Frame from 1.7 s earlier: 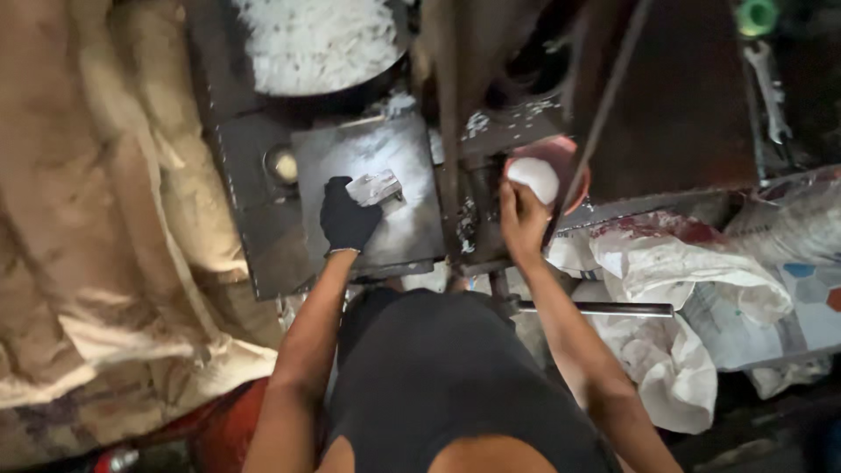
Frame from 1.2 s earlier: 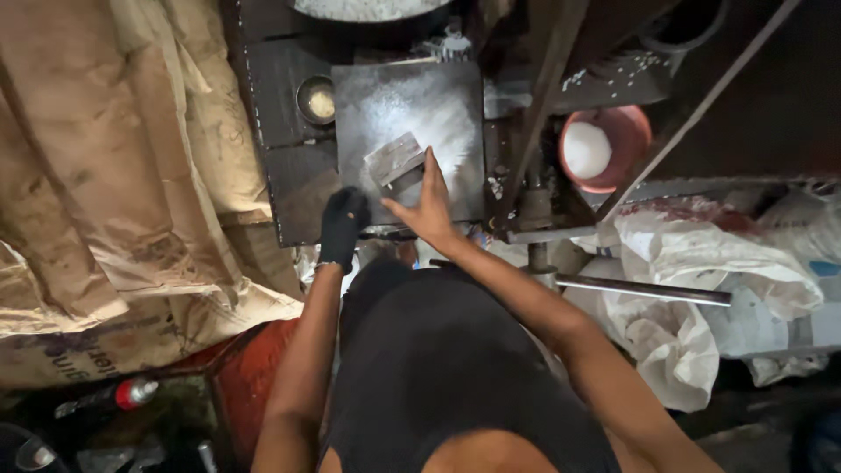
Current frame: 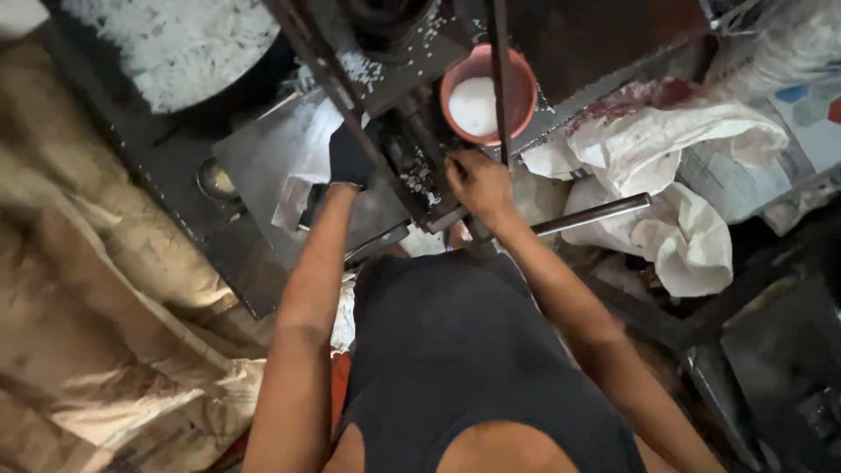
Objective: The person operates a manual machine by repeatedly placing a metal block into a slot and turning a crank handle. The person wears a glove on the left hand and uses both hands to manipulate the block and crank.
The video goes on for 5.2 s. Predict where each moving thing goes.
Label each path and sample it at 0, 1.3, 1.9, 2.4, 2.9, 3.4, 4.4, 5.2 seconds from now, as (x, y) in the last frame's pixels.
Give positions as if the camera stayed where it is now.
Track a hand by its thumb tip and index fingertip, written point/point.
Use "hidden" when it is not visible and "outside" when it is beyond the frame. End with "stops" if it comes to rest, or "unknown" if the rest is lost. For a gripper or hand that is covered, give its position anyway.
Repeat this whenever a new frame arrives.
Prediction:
metal mold block: (297, 205) (330, 197) (341, 192) (312, 200) (311, 196) (299, 195) (295, 212) (299, 206)
white molded plastic piece: hidden hidden hidden hidden (332, 200) (353, 199) hidden hidden
left hand: (375, 123)/(364, 109) (311, 181)/(327, 173) (359, 208)/(337, 161) (323, 231)/(286, 164) (274, 178)/(284, 177) (261, 198)/(265, 185) (316, 224)/(288, 220) (383, 122)/(369, 125)
right hand: (448, 162)/(450, 153) (453, 161)/(456, 153) (451, 164)/(453, 156) (406, 213)/(403, 205) (329, 195)/(332, 200) (367, 207)/(364, 210) (304, 205)/(279, 194) (445, 176)/(451, 173)

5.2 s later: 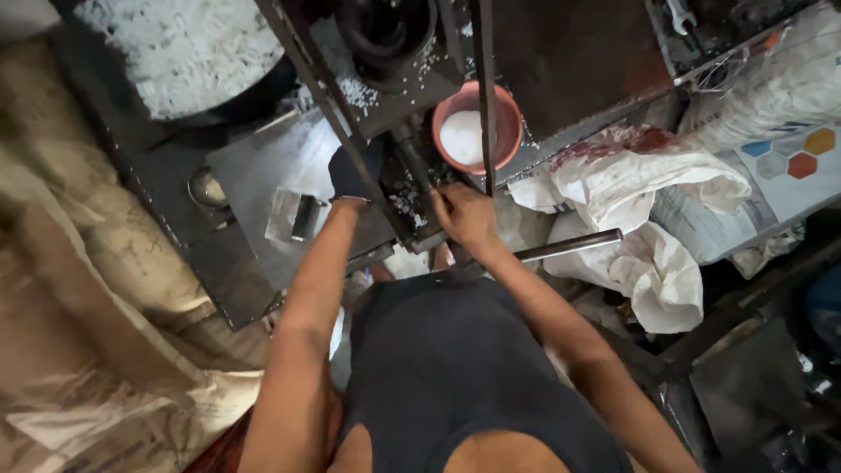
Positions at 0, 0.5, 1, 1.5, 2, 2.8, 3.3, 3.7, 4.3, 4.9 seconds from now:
metal mold block: (293, 215) (293, 215) (294, 206) (307, 168) (339, 122) (372, 130) (384, 131) stops
flat metal mold plate: hidden (339, 212) (288, 200) hidden hidden hidden hidden hidden hidden hidden
steel crank handle bar: (506, 258) (506, 258) (506, 258) (506, 258) (506, 258) (506, 258) (451, 280) (463, 267) (468, 272) (474, 264)
left hand: (379, 144)/(366, 145) (343, 244)/(330, 230) (295, 218)/(274, 203) (325, 194)/(300, 162) (357, 137)/(333, 122) (355, 145)/(359, 144) (339, 224)/(341, 220) (383, 298)/(397, 286) (393, 312)/(380, 306) (420, 187)/(426, 186)
right hand: (433, 195)/(439, 193) (357, 240)/(358, 209) (315, 214)/(330, 181) (426, 185)/(428, 177) (429, 181)/(433, 172) (441, 187)/(445, 182) (493, 243)/(500, 228) (531, 249)/(505, 247) (617, 179)/(599, 202) (749, 92)/(736, 99)

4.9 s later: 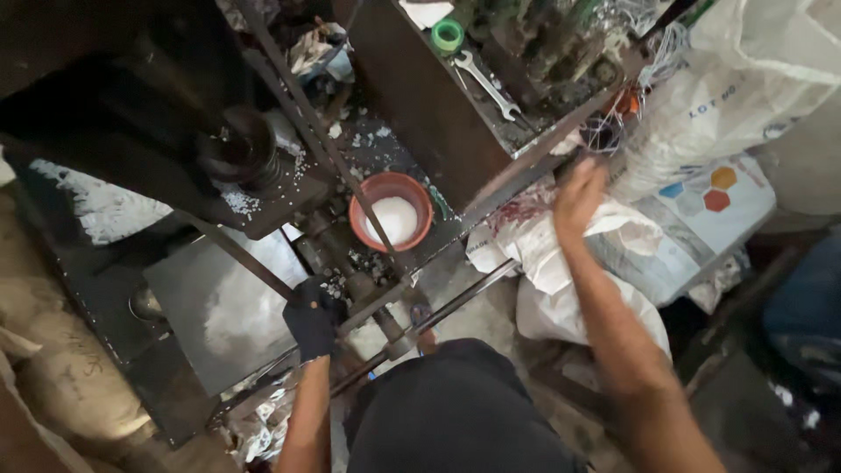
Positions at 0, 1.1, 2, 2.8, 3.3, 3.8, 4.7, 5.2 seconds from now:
green press lever: hidden outside (626, 5) outside hidden hidden hidden hidden
handful of white plastic pellets: hidden hidden hidden hidden hidden hidden (384, 207) (399, 189)
right hand: (584, 164)/(583, 169) outside outside (702, 34)/(691, 60) unknown

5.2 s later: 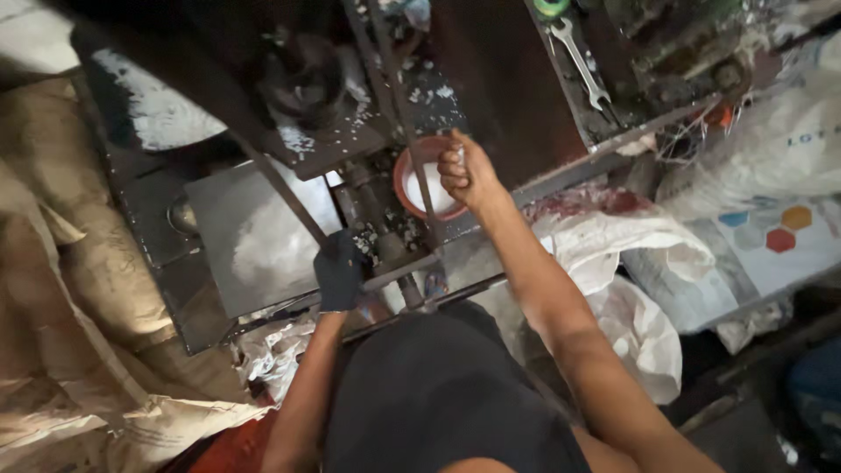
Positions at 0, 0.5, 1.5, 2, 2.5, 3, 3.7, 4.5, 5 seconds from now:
handful of white plastic pellets: (459, 158) (366, 40) hidden hidden hidden hidden hidden hidden hidden
left hand: (348, 236)/(357, 235) (356, 242)/(360, 239) (358, 240)/(362, 244) (350, 241)/(357, 245) (353, 237)/(359, 237) (352, 250)/(353, 247) (349, 347)/(340, 341) (348, 331)/(344, 327) (297, 294)/(306, 292)
right hand: (456, 129)/(459, 146) outside/(358, 10) outside/(427, 11) (445, 190)/(443, 173) outside outside (640, 201)/(612, 202) (529, 270)/(513, 294) (294, 361)/(301, 358)

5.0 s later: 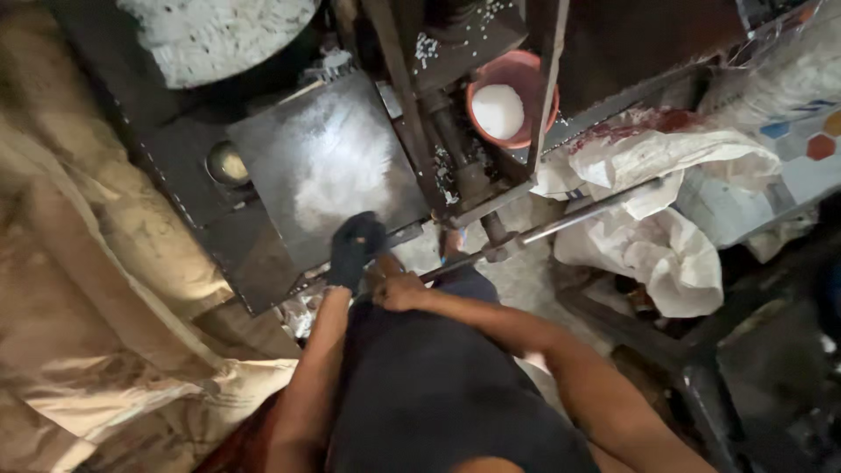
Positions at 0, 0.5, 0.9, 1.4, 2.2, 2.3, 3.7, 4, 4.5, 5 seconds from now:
metal mold block: (390, 100) (390, 100) (381, 110) (367, 123) (333, 189) (333, 188) (331, 191) (334, 176) (332, 187) (332, 187)
steel crank handle bar: (506, 246) (533, 244) stops
left hand: (371, 234)/(377, 230) (381, 194)/(385, 193) (430, 106)/(413, 92) (385, 134)/(351, 116) (345, 212)/(306, 195) (345, 213)/(306, 195) (296, 227)/(305, 221) (326, 245)/(325, 237) (378, 202)/(361, 190) (407, 114)/(399, 107)
right hand: (377, 303)/(380, 299) (471, 141)/(467, 164) (468, 89)/(462, 91) (455, 97)/(451, 98) (431, 97)/(437, 97) (432, 97)/(437, 97) (358, 226)/(374, 172) (337, 211)/(363, 150) (404, 222)/(403, 201) (477, 166)/(479, 160)

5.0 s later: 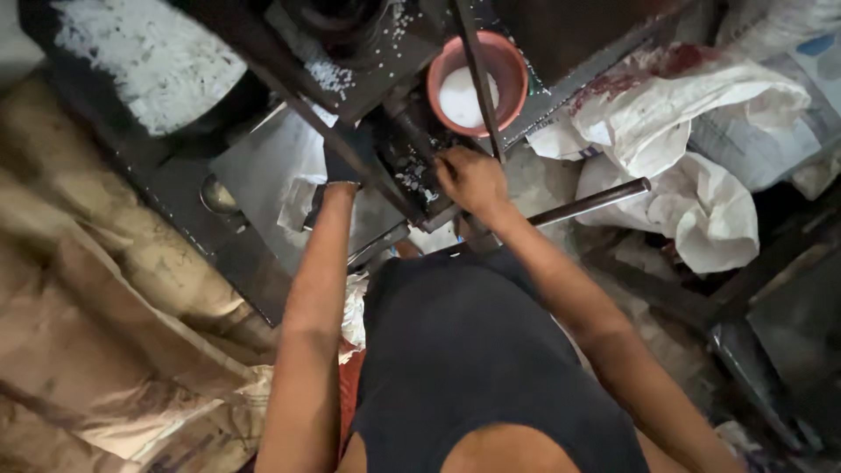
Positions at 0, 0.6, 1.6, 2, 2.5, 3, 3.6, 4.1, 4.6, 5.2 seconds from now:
metal mold block: (302, 205) (299, 204) (340, 191) (352, 189) (315, 199) (327, 195) (319, 197) (305, 194) (305, 205) (304, 209)
white molded plastic piece: hidden hidden hidden hidden hidden (342, 203) (359, 196) hidden hidden hidden
left hand: (366, 119)/(360, 112) (327, 226)/(276, 181) (360, 217)/(321, 154) (361, 207)/(343, 160) (287, 182)/(280, 169) (284, 188)/(288, 184) (275, 220)/(266, 210) (329, 223)/(265, 203) (312, 226)/(290, 230) (372, 124)/(362, 121)
right hand: (437, 163)/(439, 156) (439, 161)/(441, 152) (439, 164)/(442, 154) (437, 171)/(442, 162) (361, 224)/(364, 219) (344, 199)/(345, 202) (373, 209)/(372, 213) (302, 179)/(252, 157) (302, 221)/(281, 210) (431, 157)/(439, 155)

